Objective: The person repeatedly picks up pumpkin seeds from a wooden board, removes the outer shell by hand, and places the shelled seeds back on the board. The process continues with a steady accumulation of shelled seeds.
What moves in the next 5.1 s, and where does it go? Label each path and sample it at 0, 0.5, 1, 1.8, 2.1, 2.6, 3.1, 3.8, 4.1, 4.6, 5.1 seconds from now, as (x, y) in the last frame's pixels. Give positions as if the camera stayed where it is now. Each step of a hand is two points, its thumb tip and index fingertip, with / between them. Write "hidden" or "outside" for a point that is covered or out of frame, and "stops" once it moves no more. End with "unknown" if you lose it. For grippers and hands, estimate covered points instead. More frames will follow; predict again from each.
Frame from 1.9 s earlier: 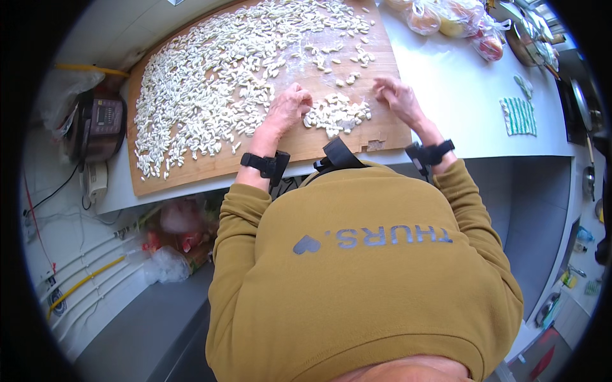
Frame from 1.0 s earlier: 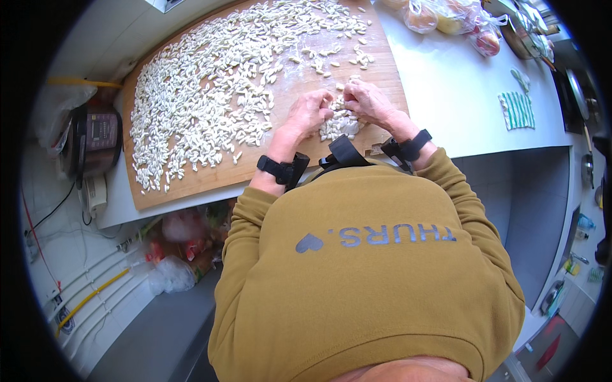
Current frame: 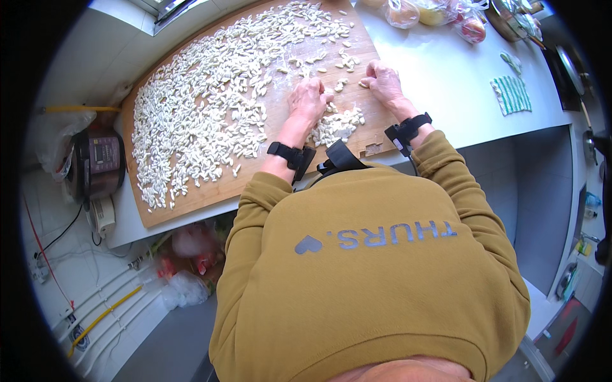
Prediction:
left hand: (329, 96)/(320, 93) (298, 100)/(292, 98) (303, 81)/(302, 72) (316, 86)/(319, 83) (331, 83)/(332, 84) (316, 85)/(323, 82) (332, 92)/(317, 67) (297, 102)/(297, 102) (291, 110)/(283, 107) (279, 84)/(281, 78) (325, 97)/(325, 94)
right hand: (365, 80)/(369, 75) (348, 81)/(347, 75) (340, 80)/(338, 79) (356, 77)/(354, 71) (337, 84)/(334, 83) (360, 92)/(362, 88) (362, 77)/(357, 69) (364, 87)/(364, 84) (368, 85)/(372, 83) (342, 84)/(340, 79) (330, 94)/(329, 93)

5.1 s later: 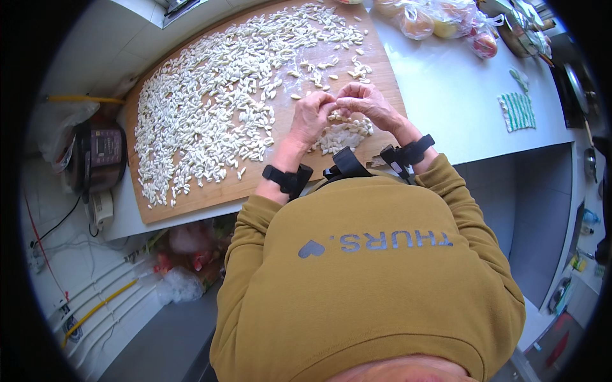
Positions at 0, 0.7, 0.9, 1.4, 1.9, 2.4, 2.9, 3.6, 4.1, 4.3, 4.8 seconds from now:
bunch of small white seed-shaped pieces: (337, 72) (337, 72) (337, 72) (337, 72) (342, 68) (340, 70) (349, 57) (363, 54) stops
left hand: (335, 105)/(335, 101) (295, 107)/(287, 106) (290, 101)/(291, 99) (297, 108)/(288, 86) (315, 83)/(307, 61) (308, 98)/(305, 79) (320, 101)/(318, 87) (274, 94)/(271, 86) (304, 74)/(299, 72) (334, 53)/(332, 53) (308, 67)/(307, 50)
right hand: (340, 102)/(339, 101) (338, 88)/(339, 85) (351, 77)/(341, 73) (377, 95)/(373, 79) (370, 77)/(368, 60) (351, 104)/(334, 88) (364, 81)/(345, 70) (328, 68)/(321, 66) (334, 78)/(328, 75) (354, 76)/(349, 72) (363, 76)/(358, 71)

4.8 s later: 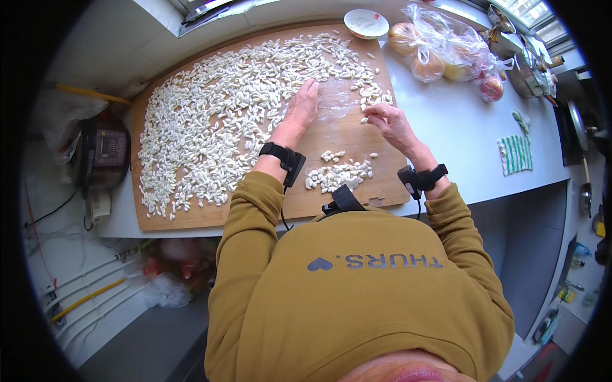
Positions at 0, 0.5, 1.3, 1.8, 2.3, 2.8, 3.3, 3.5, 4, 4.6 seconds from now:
bunch of small white seed-shaped pieces: (374, 94) (374, 94) (346, 102) (327, 102) (322, 108) (317, 96) (322, 107) (344, 96) (362, 94) (370, 90)
left hand: (317, 100)/(318, 83) (332, 158)/(340, 147) (309, 134)/(310, 126) (314, 111)/(308, 93) (300, 120)/(305, 113) (300, 114)/(300, 96) (315, 122)/(308, 98) (340, 107)/(339, 93) (355, 101)/(354, 89) (357, 109)/(361, 102)
right hand: (369, 117)/(365, 112) (386, 143)/(379, 133) (368, 83)/(365, 77) (341, 96)/(335, 90) (353, 112)/(342, 113) (337, 93)/(323, 84) (347, 125)/(331, 126) (356, 116)/(342, 115) (372, 112)/(357, 102) (403, 84)/(397, 78)

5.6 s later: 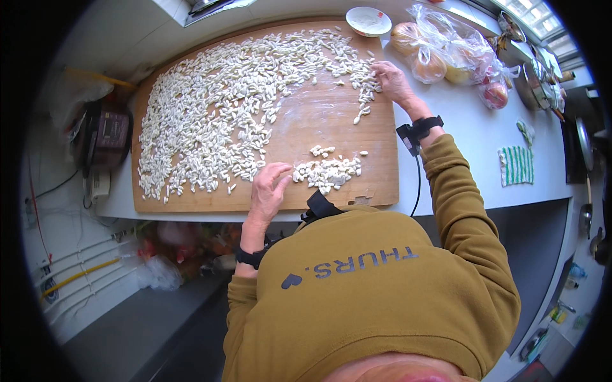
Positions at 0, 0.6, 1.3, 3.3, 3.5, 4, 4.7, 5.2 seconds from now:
left hand: (288, 177)/(288, 167) (318, 147)/(317, 140) (311, 137)/(315, 125) (337, 138)/(338, 136) (332, 135)/(333, 131) (334, 128)/(331, 127) (306, 122)/(300, 120) (294, 96)/(305, 90)
right hand: (378, 72)/(372, 68) (349, 140)/(343, 137) (359, 144)/(359, 142) (340, 139)/(338, 136) (339, 140)/(336, 134) (340, 123)/(338, 121) (336, 116)/(343, 112) (354, 96)/(346, 83)

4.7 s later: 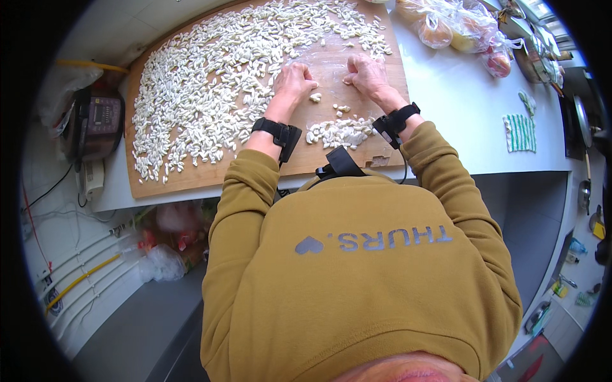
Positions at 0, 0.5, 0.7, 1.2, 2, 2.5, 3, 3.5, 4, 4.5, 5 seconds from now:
left hand: (314, 86)/(307, 83) (300, 60)/(312, 53) (300, 69)/(320, 59) (439, 254)/(454, 257) (322, 87)/(323, 80) (329, 89)/(330, 84) (316, 84)/(310, 83) (305, 58)/(306, 59) (313, 60)/(331, 64) (335, 80)/(338, 77) (310, 85)/(306, 80)
right hand: (345, 79)/(352, 74) (364, 57)/(355, 45) (362, 99)/(358, 95) (350, 97)/(351, 95) (351, 93)/(350, 90) (336, 86)/(338, 82) (348, 78)/(350, 76) (369, 67)/(357, 49) (334, 82)/(334, 77) (340, 76)/(341, 77) (347, 90)/(349, 86)

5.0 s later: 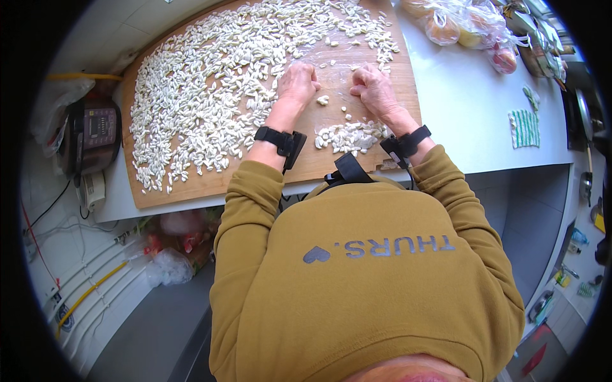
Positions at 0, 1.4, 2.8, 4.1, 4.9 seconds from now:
small white dough-like lump: (322, 99) (329, 87) (334, 87) hidden hidden
left hand: (315, 85)/(310, 79) (326, 88)/(328, 84) (334, 86)/(335, 79) (319, 84)/(319, 82) (308, 75)/(314, 69)
right hand: (354, 90)/(356, 86) (350, 76)/(340, 69) (367, 79)/(371, 79) (347, 75)/(349, 72) (359, 85)/(354, 82)

